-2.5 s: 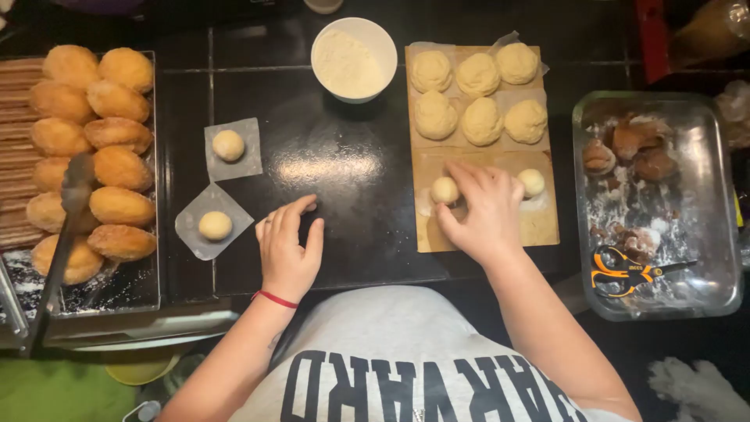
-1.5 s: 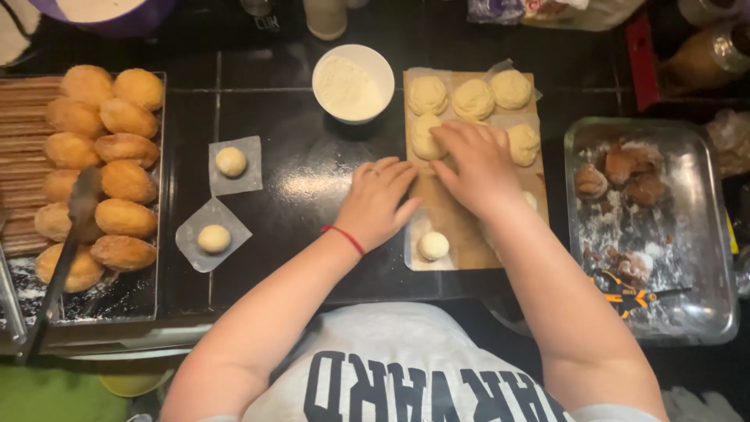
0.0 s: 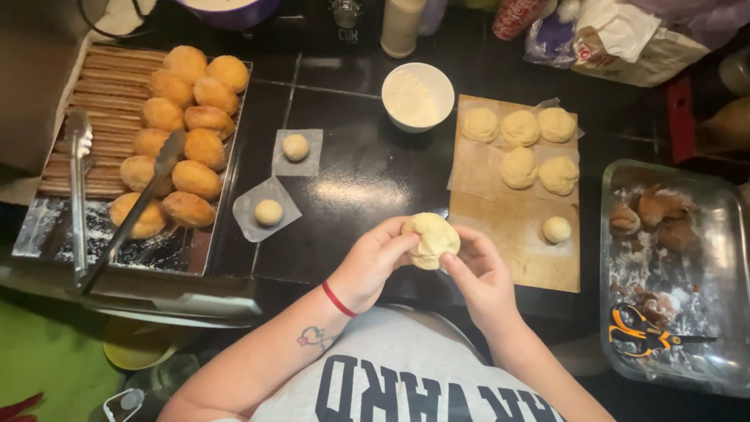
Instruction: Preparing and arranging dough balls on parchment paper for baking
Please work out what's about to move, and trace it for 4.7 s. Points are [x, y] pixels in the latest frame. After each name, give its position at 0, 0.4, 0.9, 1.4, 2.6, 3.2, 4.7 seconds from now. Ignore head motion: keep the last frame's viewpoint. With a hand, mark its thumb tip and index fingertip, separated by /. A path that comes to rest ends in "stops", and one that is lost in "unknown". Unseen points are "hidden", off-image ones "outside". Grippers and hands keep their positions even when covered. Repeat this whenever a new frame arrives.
pale dough ball: [430, 239] [391, 259] [363, 281] [350, 292] [354, 273] [363, 254] [342, 266]
left hand: [418, 233]/[427, 220] [415, 289]/[398, 234] [365, 262]/[380, 249] [354, 271]/[371, 255] [364, 266]/[376, 259] [360, 254]/[364, 238] [351, 242]/[367, 252]
right hand: [445, 256]/[453, 226] [399, 286]/[405, 267] [367, 305]/[374, 283] [364, 308]/[359, 280] [355, 291]/[372, 271] [376, 270]/[385, 247] [355, 274]/[363, 244]

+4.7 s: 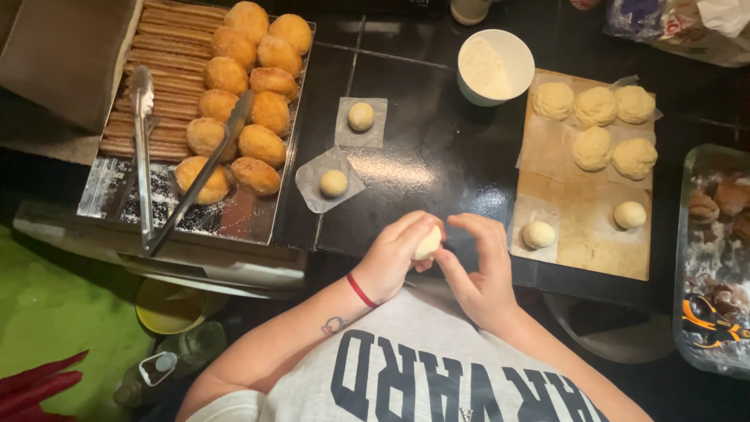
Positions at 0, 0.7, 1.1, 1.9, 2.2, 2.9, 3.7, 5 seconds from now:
pale dough ball: [427, 241] [417, 225] [407, 227] hidden hidden hidden hidden hidden
left hand: [429, 217]/[444, 229] [410, 204]/[434, 185] [437, 239]/[431, 176] [338, 225]/[363, 192] [312, 225]/[346, 202] [349, 222]/[383, 217] [346, 224]/[372, 227] [603, 340]/[598, 319]
right hand: [442, 251]/[453, 219] [419, 239]/[409, 217] [427, 241]/[403, 239] [401, 197]/[407, 171] [427, 244]/[425, 215] [400, 180]/[406, 151] [424, 238]/[434, 201] [379, 223]/[381, 168]

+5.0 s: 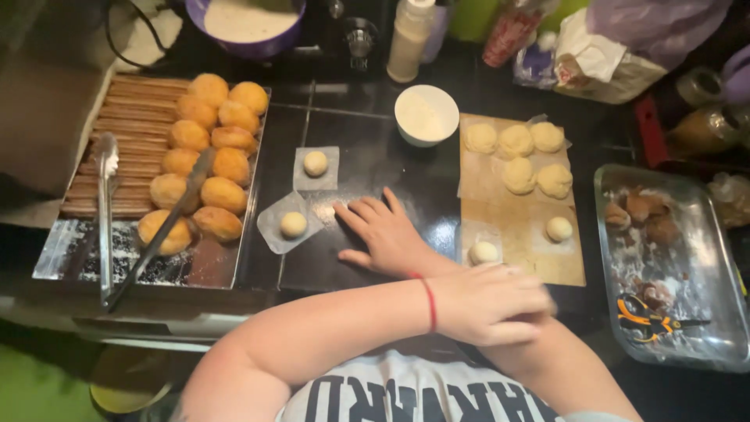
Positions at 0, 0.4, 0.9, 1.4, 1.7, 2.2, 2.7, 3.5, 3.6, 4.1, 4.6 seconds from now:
pale dough ball: hidden [345, 213] [365, 226] [387, 241] hidden hidden hidden hidden hidden hidden hidden
left hand: [538, 335]/[536, 319] [488, 287]/[494, 279] [508, 305]/[527, 285] [387, 291]/[388, 295] [435, 249]/[418, 211] [377, 241]/[374, 210] [393, 214]/[383, 188] [424, 274]/[426, 248] [443, 247]/[442, 222] [437, 274]/[439, 249] [407, 292]/[426, 265]
right hand: [340, 257]/[337, 206] [336, 266]/[329, 209] [338, 236]/[316, 193] [451, 206]/[452, 170] [542, 264]/[544, 246] [589, 307]/[595, 290] [587, 307]/[594, 291] [588, 318]/[593, 301] [587, 318]/[592, 301] [585, 325]/[592, 308] [581, 327]/[586, 311]

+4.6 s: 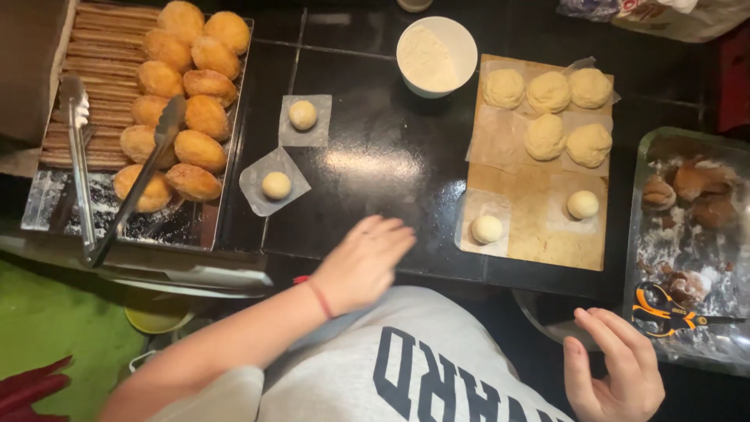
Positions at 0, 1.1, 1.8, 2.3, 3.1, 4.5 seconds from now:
left hand: [389, 267]/[413, 239] [355, 243]/[375, 211] [419, 247]/[424, 217] [391, 259]/[399, 229] [433, 205]/[439, 181] [388, 255]/[392, 193]
right hand: [575, 331]/[584, 314] [569, 330]/[572, 315] [571, 324]/[574, 312] [568, 325]/[572, 314] [560, 323]/[562, 314] [526, 291]/[527, 278]

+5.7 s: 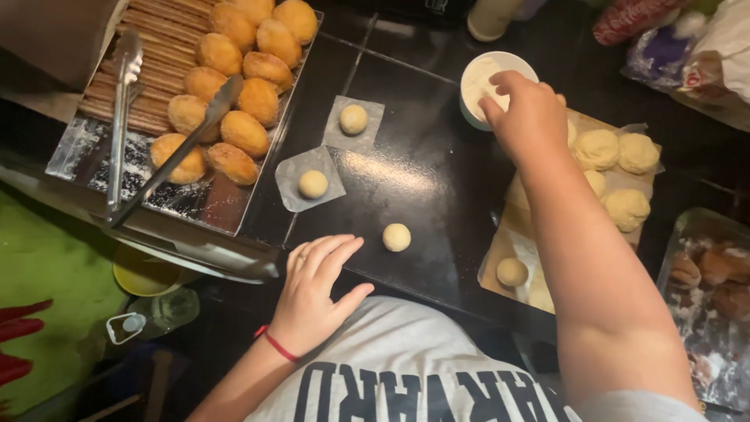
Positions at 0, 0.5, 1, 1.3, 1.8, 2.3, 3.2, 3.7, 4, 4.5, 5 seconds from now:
pale dough ball: [396, 237] [396, 237] [396, 237] [396, 237] [406, 237] hidden hidden hidden [430, 241] hidden hidden
left hand: [369, 286]/[359, 243] [347, 286]/[334, 248] [353, 287]/[346, 248] [346, 286]/[338, 245] [342, 286]/[338, 247] [336, 288]/[334, 248] [316, 283]/[318, 250] [326, 280]/[333, 252] [324, 276]/[332, 252] [328, 275]/[337, 260] [335, 279]/[347, 267]
right hand: [484, 104]/[492, 85] [481, 111]/[479, 121] [420, 216]/[410, 213] [419, 232]/[412, 224] [398, 249]/[404, 221] [397, 223]/[404, 200] [367, 233]/[369, 207] [368, 227]/[370, 203] [426, 249]/[429, 220] [417, 256]/[418, 232] [423, 256]/[428, 232]

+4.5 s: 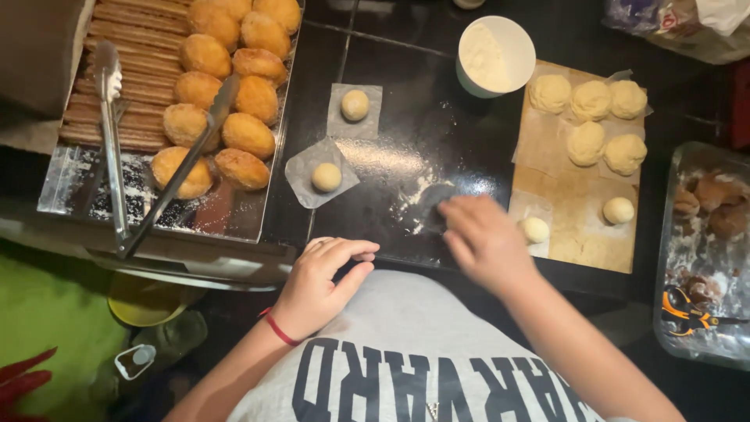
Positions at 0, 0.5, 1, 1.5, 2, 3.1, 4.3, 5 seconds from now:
pale dough ball: hidden hidden hidden hidden hidden [472, 224] [556, 162] hidden
left hand: [370, 266]/[377, 249] [379, 268]/[388, 254] [398, 271]/[407, 258] [407, 270]/[414, 260] [405, 273]/[415, 259] [470, 243]/[474, 214] [550, 180]/[556, 154] [594, 175]/[582, 157]
right hand: [445, 233]/[442, 209] [453, 232]/[455, 207] [463, 237]/[462, 208] [466, 234]/[460, 212] [457, 243]/[453, 216] [620, 263]/[632, 244] [648, 254]/[670, 235] [599, 169]/[610, 142]

